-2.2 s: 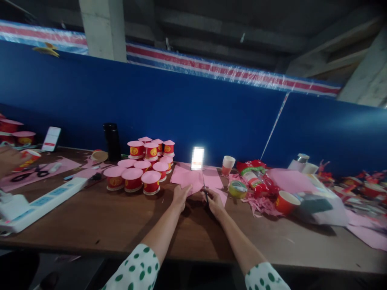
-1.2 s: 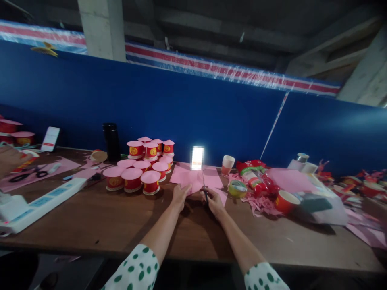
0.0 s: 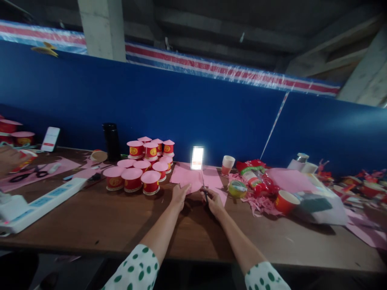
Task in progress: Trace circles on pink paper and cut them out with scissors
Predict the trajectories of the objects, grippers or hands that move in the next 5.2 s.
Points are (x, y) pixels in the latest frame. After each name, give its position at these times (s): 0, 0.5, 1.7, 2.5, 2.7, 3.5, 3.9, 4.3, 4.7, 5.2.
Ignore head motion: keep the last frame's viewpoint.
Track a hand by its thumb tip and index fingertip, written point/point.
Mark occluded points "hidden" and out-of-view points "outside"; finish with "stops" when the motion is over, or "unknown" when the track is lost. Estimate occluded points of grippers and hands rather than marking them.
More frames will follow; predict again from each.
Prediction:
black-handled scissors: (206, 194) (206, 194) (214, 188) (225, 200) (232, 204) (214, 186) (211, 190) stops
right hand: (202, 193)/(200, 190) (201, 193)/(200, 190) (210, 185)/(210, 181) (228, 206)/(223, 199) (237, 209)/(231, 202) (211, 180)/(209, 181) (205, 189)/(209, 184) stops

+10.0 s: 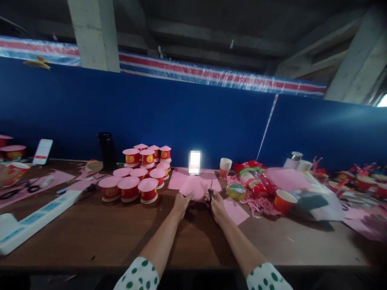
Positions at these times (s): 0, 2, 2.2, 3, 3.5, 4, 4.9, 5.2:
black-handled scissors: (210, 193) (210, 193) (210, 193) (204, 195) stops
pink paper sheet: (195, 188) (194, 188) (192, 186) (187, 182) (188, 183) stops
right hand: (206, 192)/(206, 190) (206, 192)/(206, 190) (206, 192)/(206, 189) (199, 197)/(199, 192) (199, 197)/(198, 192) stops

